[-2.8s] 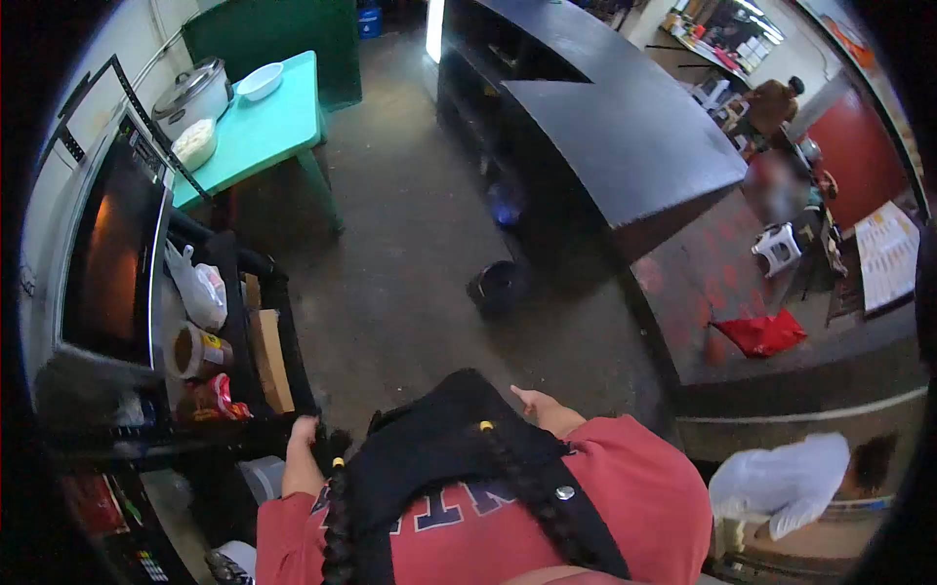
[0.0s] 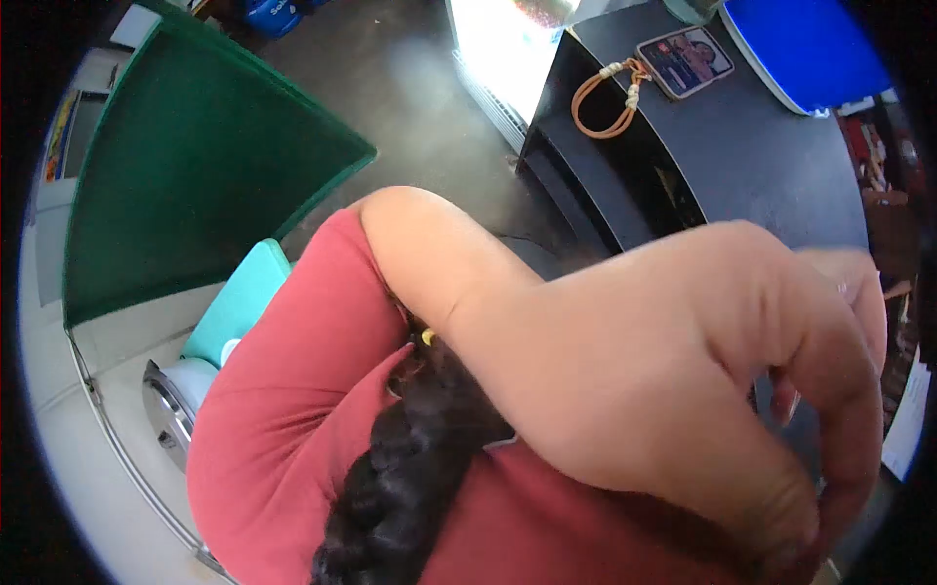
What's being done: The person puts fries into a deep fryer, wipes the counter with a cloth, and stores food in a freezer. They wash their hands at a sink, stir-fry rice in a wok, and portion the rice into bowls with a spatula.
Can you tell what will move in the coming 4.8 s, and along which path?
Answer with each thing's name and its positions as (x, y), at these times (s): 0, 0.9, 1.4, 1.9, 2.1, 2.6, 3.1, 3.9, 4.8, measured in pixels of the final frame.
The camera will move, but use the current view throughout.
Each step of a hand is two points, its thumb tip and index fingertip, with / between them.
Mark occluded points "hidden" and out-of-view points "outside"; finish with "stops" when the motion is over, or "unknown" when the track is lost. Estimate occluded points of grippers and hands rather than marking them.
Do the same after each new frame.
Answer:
black bowl: hidden hidden (622, 251) (393, 91) (339, 48) outside (242, 48) outside outside
left hand: (758, 544)/(809, 514) (694, 69)/(707, 53) (638, 15)/outside (355, 91)/(361, 101) (319, 39)/(340, 59) (311, 9)/(321, 13) (242, 54)/(246, 62) outside outside

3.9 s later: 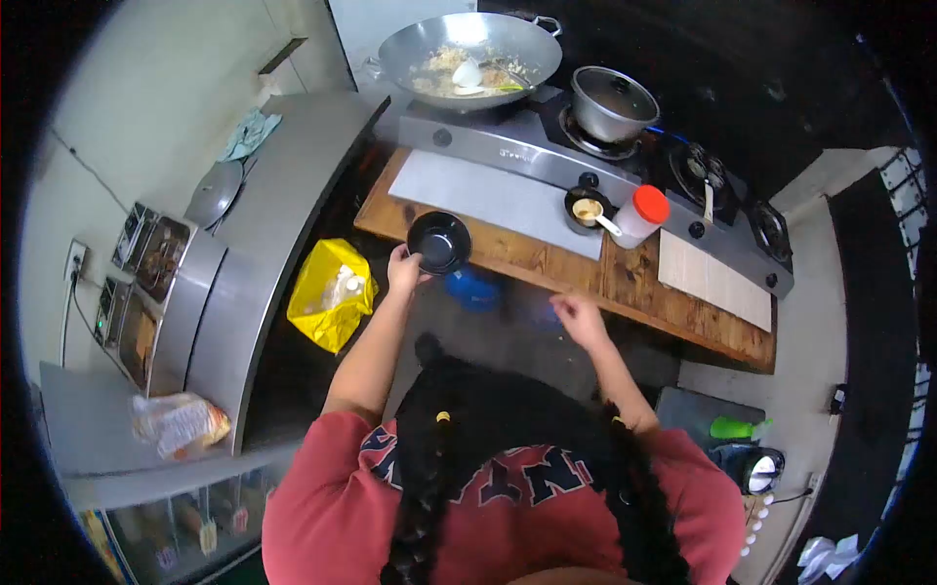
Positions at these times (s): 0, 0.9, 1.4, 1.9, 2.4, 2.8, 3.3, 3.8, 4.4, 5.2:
black bowl: (438, 241) (463, 171) stops
white measuring cup: (467, 73) (467, 73) (467, 73) (443, 40) (384, 35) (383, 41) (385, 41) (363, 46) (331, 86) (345, 116)
white rice paddle with green handle: (480, 89) (468, 84) (474, 69) (466, 66) (457, 76) (443, 76) (427, 74) (416, 59) (443, 71) (447, 79)
left hand: (420, 252)/(412, 243) (419, 123)/(423, 127) (463, 57)/(472, 54) (433, 30)/(430, 30) (368, 36)/(366, 39) (369, 45)/(367, 49) (370, 46)/(367, 50) (348, 53)/(348, 56) (318, 92)/(322, 95) (326, 119)/(328, 121)
right hand: (559, 303)/(558, 297) (491, 81)/(493, 84) (489, 68)/(490, 68) (477, 61)/(481, 65) (474, 73)/(476, 76) (452, 72)/(458, 77) (436, 70)/(437, 74) (428, 62)/(429, 66) (457, 71)/(459, 73) (461, 74)/(464, 77)

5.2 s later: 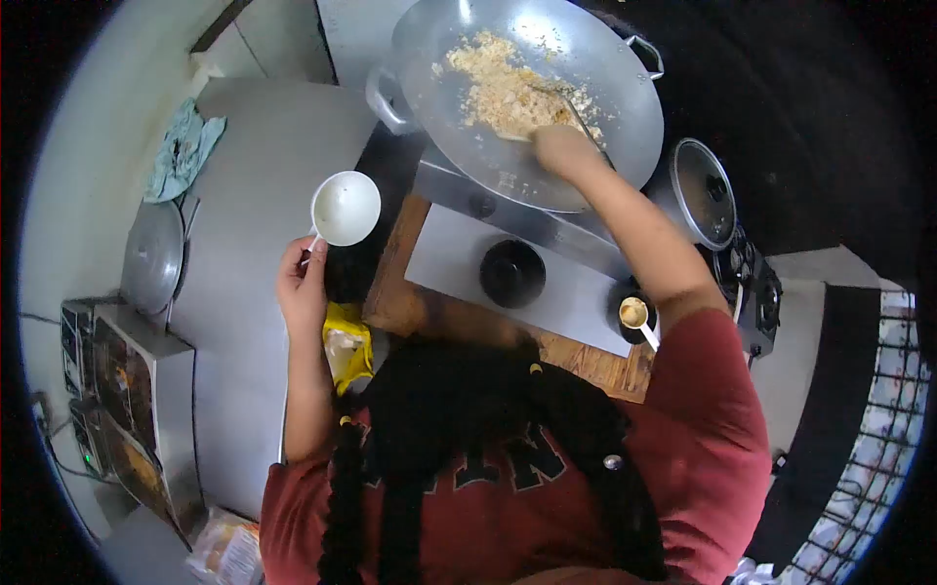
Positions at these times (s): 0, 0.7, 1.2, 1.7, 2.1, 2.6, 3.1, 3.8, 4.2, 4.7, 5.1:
white measuring cup: (346, 208) (332, 156) (338, 152) (340, 144) (342, 142) (327, 143) (422, 14) (494, 25) (454, 39) (508, 51) (494, 70)
white rice paddle with green handle: (514, 136) (523, 112) (569, 126) (567, 127) (510, 92) (536, 43) (556, 88) (611, 113) (594, 123) (558, 99) (535, 100)
long metal wok spatula: (584, 127) (584, 127) (584, 127) (584, 127) (584, 127) (584, 127) (604, 118) (624, 109) (607, 110) (620, 128) (620, 128)
left hand: (320, 240)/(322, 236) (307, 183)/(308, 185) (314, 178)/(315, 181) (318, 171)/(318, 172) (317, 167)/(317, 170) (303, 165)/(304, 168) (407, 11)/(398, 9) (490, 16)/(482, 8) (463, 20)/(450, 15) (497, 53)/(497, 53) (491, 80)/(480, 74)
right hand: (542, 140)/(542, 139) (542, 116)/(545, 117) (596, 132)/(595, 133) (583, 121)/(580, 117) (531, 95)/(524, 88) (563, 37)/(558, 37) (580, 102)/(580, 102) (637, 124)/(635, 123) (614, 130)/(618, 133) (574, 105)/(582, 108) (547, 111)/(550, 112)

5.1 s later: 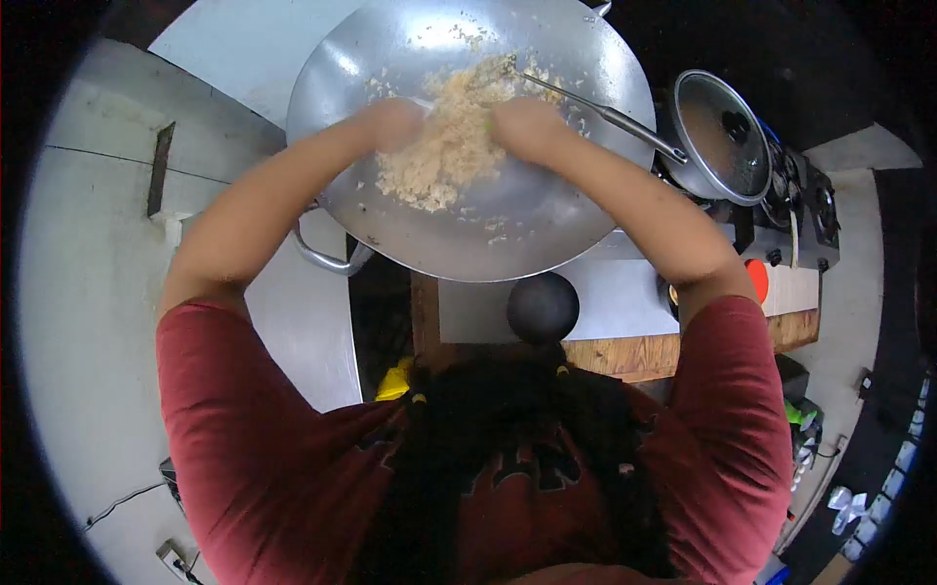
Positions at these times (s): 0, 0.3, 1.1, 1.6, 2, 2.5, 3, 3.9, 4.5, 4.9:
white measuring cup: (420, 111) (423, 155) (465, 169) (478, 195) (553, 330) (546, 322) (510, 343) (447, 349) (395, 137) (439, 192)
white rice paddle with green handle: (483, 123) (467, 161) (617, 201) (676, 298) (693, 314) (616, 332) (575, 356) (611, 307) (490, 139) (543, 200)
left hand: (422, 126)/(408, 123) (432, 136)/(428, 143) (417, 164)/(407, 190) (427, 196)/(416, 222) (509, 341)/(511, 345) (555, 339)/(550, 332) (530, 357)/(514, 353) (417, 366)/(421, 368) (395, 162)/(388, 159) (434, 191)/(416, 189)
right hand: (503, 132)/(507, 128) (490, 166)/(492, 167) (636, 263)/(627, 233) (687, 351)/(682, 325) (700, 366)/(697, 342) (638, 366)/(635, 346) (605, 370)/(597, 353) (671, 329)/(653, 309) (536, 148)/(533, 144) (598, 195)/(592, 189)

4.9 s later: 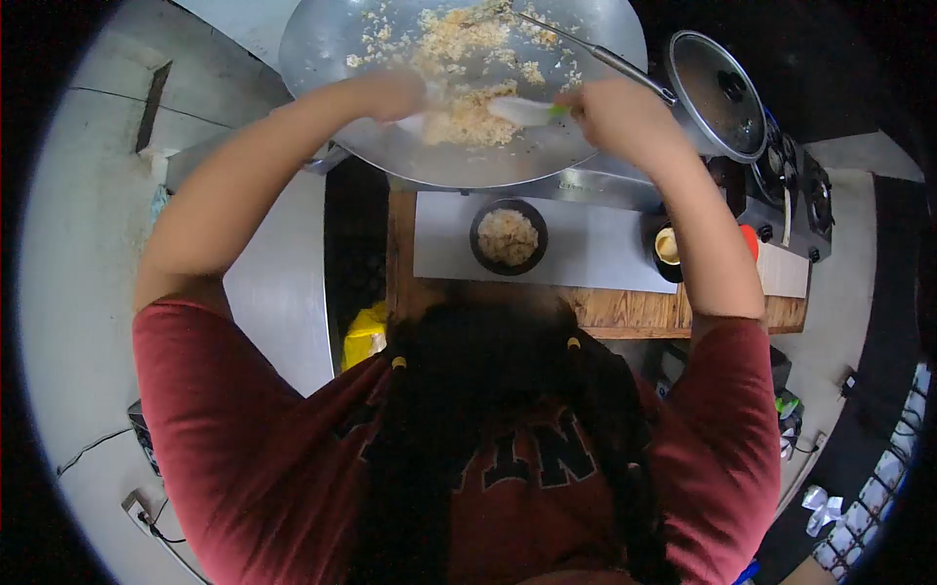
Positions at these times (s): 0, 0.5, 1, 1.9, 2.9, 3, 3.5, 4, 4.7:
white measuring cup: (420, 107) (472, 121) (495, 167) (458, 238) (443, 251) (440, 257) (424, 299) (229, 343) (171, 354)
white rice paddle with green handle: (524, 110) (508, 126) (565, 202) (545, 247) (521, 269) (523, 253) (469, 276) (334, 315) (230, 313)
left hand: (416, 105)/(398, 105) (470, 116)/(459, 123) (480, 177)/(468, 196) (482, 278)/(472, 277) (446, 292)/(442, 292) (442, 297)/(440, 297) (418, 335)/(423, 335) (238, 384)/(243, 371) (174, 360)/(179, 368)
right hand: (581, 107)/(575, 104) (524, 139)/(526, 141) (593, 276)/(595, 255) (575, 292)/(573, 260) (552, 293)/(551, 287) (559, 289)/(553, 271) (532, 305)/(520, 294) (387, 330)/(381, 331) (253, 322)/(253, 313)

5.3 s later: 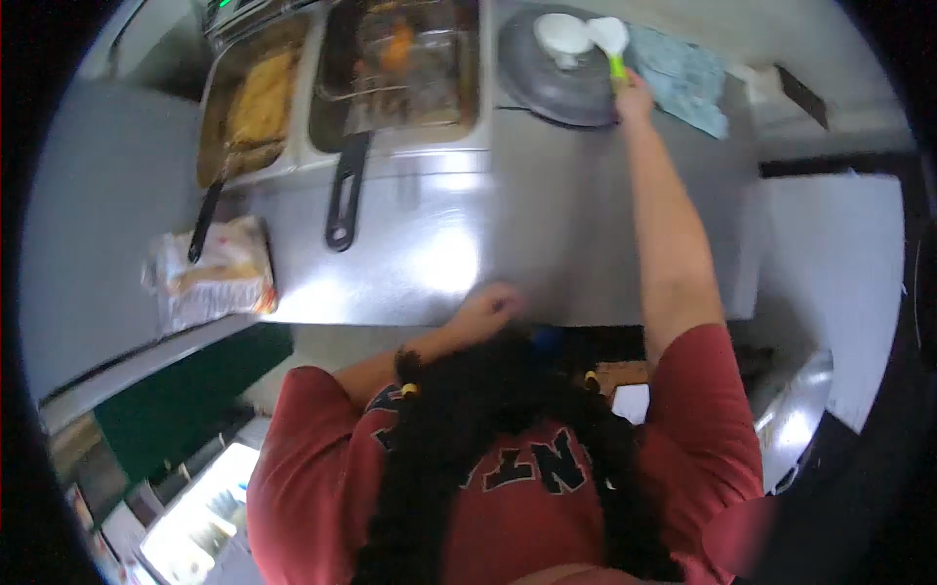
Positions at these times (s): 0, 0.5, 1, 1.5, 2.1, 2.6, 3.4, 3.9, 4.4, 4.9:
black bowl: (643, 459) (643, 459) (643, 459) (643, 459) (635, 462) (491, 560) outside (410, 584) (410, 584) hidden
left hand: (518, 303)/(522, 299) (557, 306)/(568, 303) (625, 434)/(632, 434) (657, 450)/(676, 441) (630, 459)/(646, 451) (495, 560)/(504, 561) outside outside/(429, 584) (423, 502)/(426, 495) (325, 404)/(333, 400)
right hand: (615, 74)/(619, 66) (645, 174)/(647, 165) (607, 505)/(607, 507) (503, 570)/(505, 570) (521, 551)/(524, 550) (419, 568)/(421, 567) (370, 571)/(371, 568) (383, 579)/(386, 576) (408, 576)/(415, 575) (443, 537)/(448, 531)

